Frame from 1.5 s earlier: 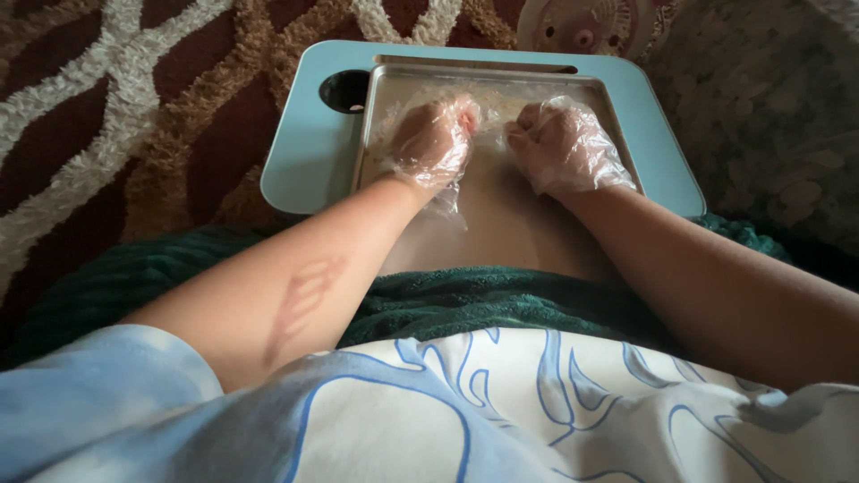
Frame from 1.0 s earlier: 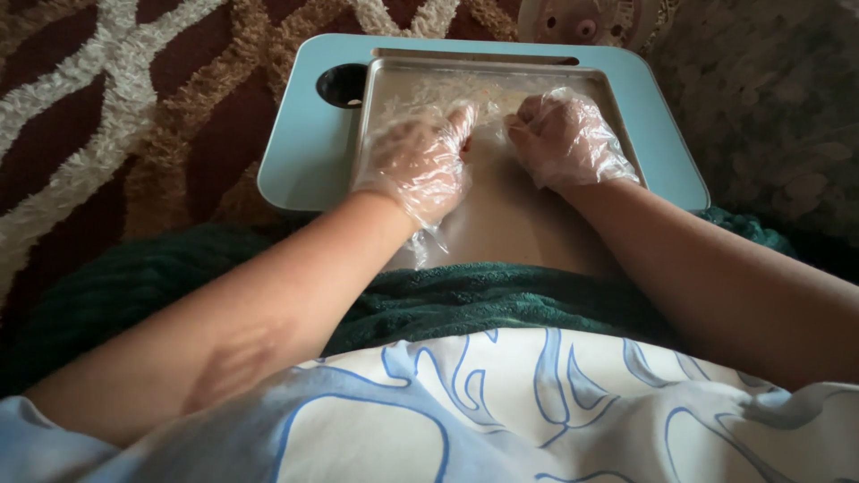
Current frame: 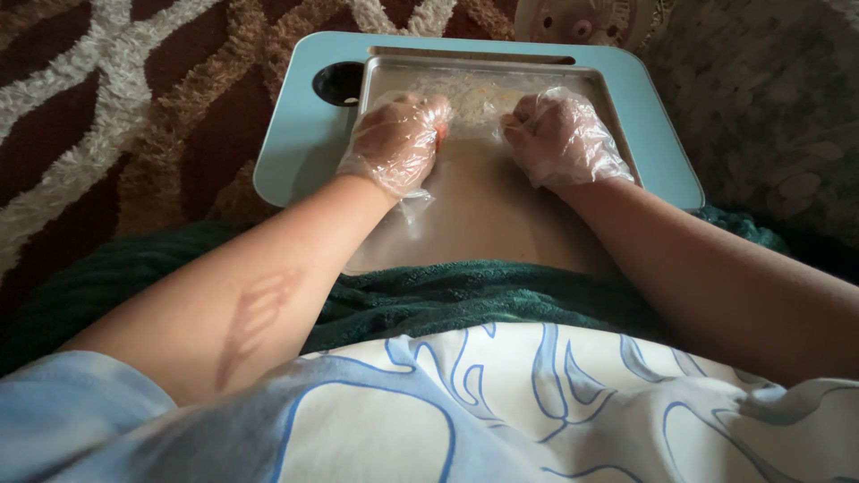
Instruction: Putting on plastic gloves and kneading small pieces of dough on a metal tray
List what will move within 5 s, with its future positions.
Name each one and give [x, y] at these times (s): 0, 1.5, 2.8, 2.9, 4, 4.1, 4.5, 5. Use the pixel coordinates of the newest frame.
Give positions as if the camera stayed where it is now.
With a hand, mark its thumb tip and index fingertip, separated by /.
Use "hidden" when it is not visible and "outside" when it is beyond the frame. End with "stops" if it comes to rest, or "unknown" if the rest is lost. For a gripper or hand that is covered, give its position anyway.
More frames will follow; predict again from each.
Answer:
reddish-orange dough piece: [440, 131] hidden [445, 131] [445, 133] [450, 127] [454, 124] [470, 117] [491, 108]
left hand: [438, 133]/[443, 130] [452, 148]/[434, 147] [448, 132]/[439, 137] [446, 134]/[436, 137] [450, 121]/[445, 129] [456, 127]/[447, 131] [470, 159]/[457, 142] [511, 133]/[490, 146]
right hand: [508, 124]/[515, 131] [504, 127]/[512, 134] [508, 127]/[512, 130] [507, 125]/[512, 129] [506, 133]/[511, 132] [508, 133]/[512, 134] [506, 126]/[511, 127] [518, 108]/[525, 118]

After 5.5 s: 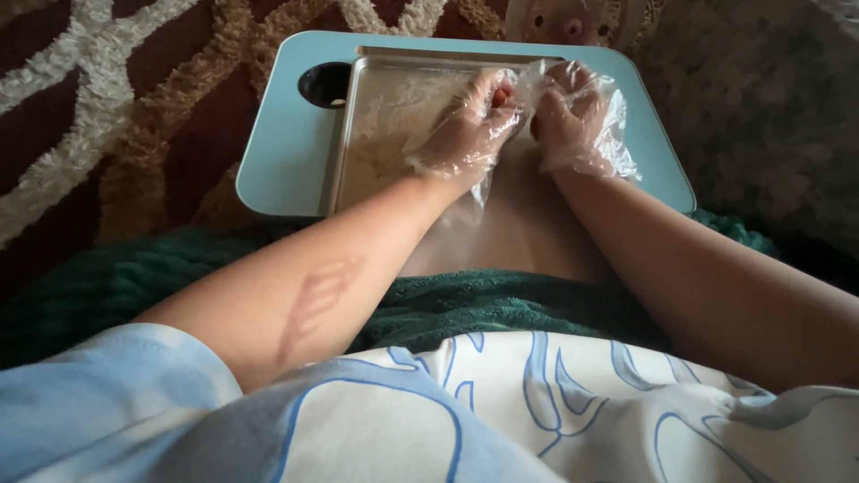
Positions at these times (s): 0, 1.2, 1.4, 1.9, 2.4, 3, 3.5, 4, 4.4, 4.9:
reddish-orange dough piece: [502, 98] [431, 90] [432, 93] [439, 90] [445, 90] [444, 92] [468, 102] [490, 111] [495, 112] [485, 156]
reddish-orange dough lump: [540, 126] [486, 130] [483, 136] [495, 123] [502, 136] [502, 136] [497, 132] [512, 133] [511, 133] [495, 171]
left hand: [521, 102]/[518, 103] [409, 86]/[431, 83] [413, 88]/[430, 89] [425, 84]/[441, 87] [401, 106]/[416, 106] [448, 77]/[459, 77] [478, 92]/[486, 89] [500, 115]/[493, 127] [513, 113]/[504, 122] [481, 177]/[478, 181]
right hand: [548, 91]/[546, 87] [477, 171]/[484, 142] [485, 155]/[489, 140] [517, 103]/[515, 95] [610, 81]/[576, 93] [727, 62]/[635, 28] [481, 145]/[500, 169] [516, 151]/[521, 157] [508, 149]/[519, 151] [506, 196]/[484, 193]

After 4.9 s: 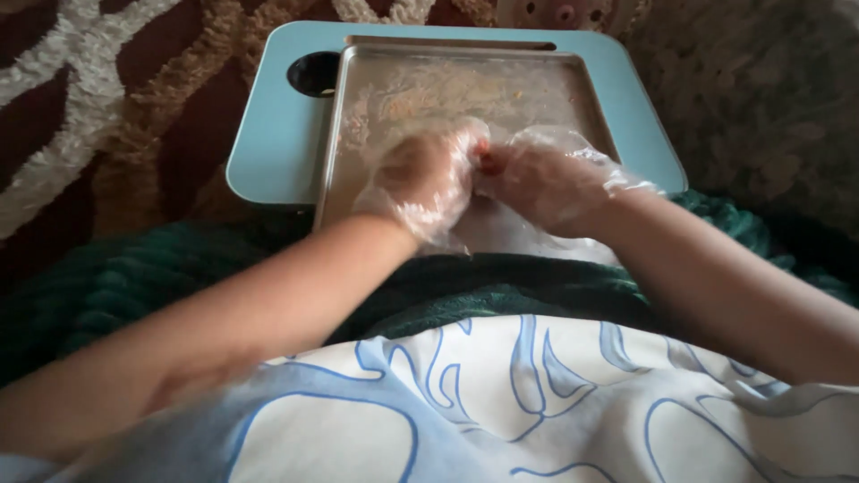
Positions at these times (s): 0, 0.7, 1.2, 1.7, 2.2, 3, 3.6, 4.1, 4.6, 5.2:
reddish-orange dough piece: [481, 148] [477, 158] [475, 166] [471, 178] [460, 193] stops
reddish-orange dough lump: [491, 162] [491, 173] [497, 180] [492, 188] [488, 192] [506, 160] [491, 174] [491, 154] [489, 176] [501, 179]
left hand: [476, 168]/[473, 173] [473, 180]/[472, 186] [481, 185]/[473, 167] [470, 162]/[469, 155] [464, 159]/[454, 175] [450, 157]/[453, 168] [450, 157]/[449, 172] [453, 162]/[454, 171] [450, 164]/[452, 172] [454, 158]/[452, 166]
right hand: [502, 187]/[480, 185] [489, 177]/[512, 196] [488, 186]/[470, 174] [496, 204]/[489, 185] [496, 186]/[493, 191] [512, 172]/[490, 142] [501, 198]/[493, 185] [489, 169]/[486, 172] [471, 193]/[471, 185] [500, 210]/[493, 190]

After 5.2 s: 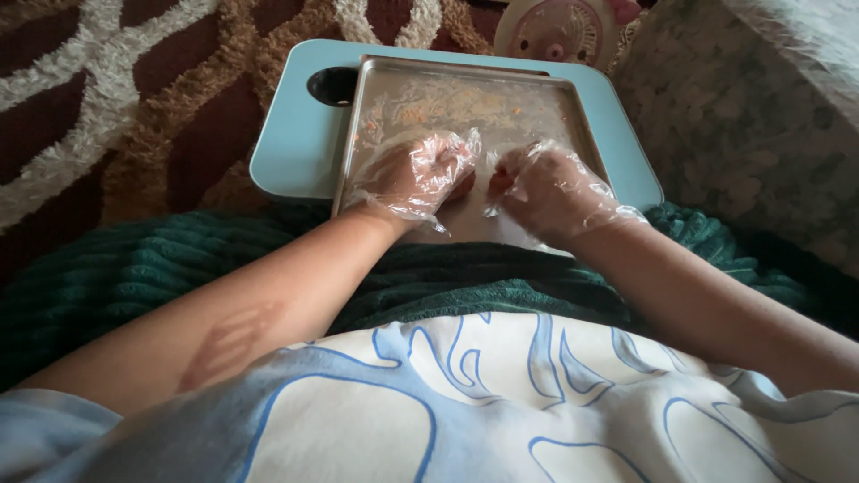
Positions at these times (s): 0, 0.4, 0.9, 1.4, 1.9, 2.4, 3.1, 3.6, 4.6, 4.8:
right hand: [499, 203]/[494, 187] [516, 201]/[511, 197] [511, 180]/[508, 180] [514, 190]/[511, 178] [491, 191]/[479, 172] [491, 189]/[490, 187] [499, 181]/[498, 192] [491, 193]/[497, 191] [516, 196]/[511, 200] [531, 193]/[538, 199]

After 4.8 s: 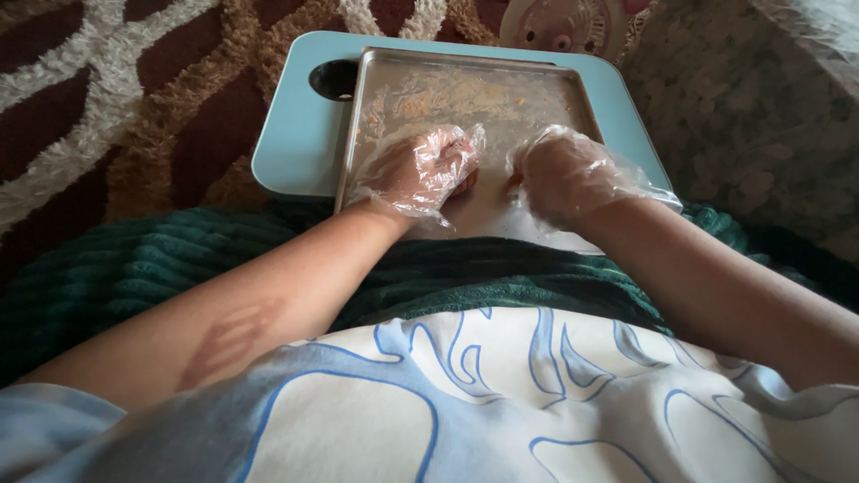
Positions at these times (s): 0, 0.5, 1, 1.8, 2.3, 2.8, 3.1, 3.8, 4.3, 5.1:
right hand: [537, 188]/[544, 194] [526, 170]/[522, 184] [525, 191]/[538, 200] [519, 188]/[535, 202] [517, 182]/[514, 195] [521, 177]/[515, 188] [520, 191]/[515, 190] [511, 183]/[504, 174] [504, 198]/[503, 184] [487, 186]/[495, 166]

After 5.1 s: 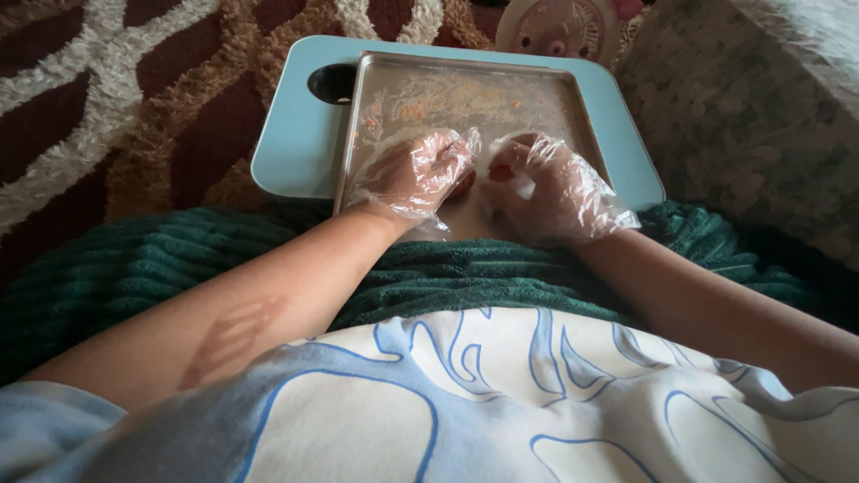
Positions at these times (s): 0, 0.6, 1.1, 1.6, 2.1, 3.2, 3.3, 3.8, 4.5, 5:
right hand: [482, 187]/[489, 168] [492, 186]/[488, 190] [509, 205]/[513, 197] [508, 187]/[507, 181] [501, 170]/[499, 164] [503, 204]/[487, 191] [500, 186]/[489, 181] [511, 163]/[523, 191] [511, 160]/[518, 160] [496, 153]/[509, 155]

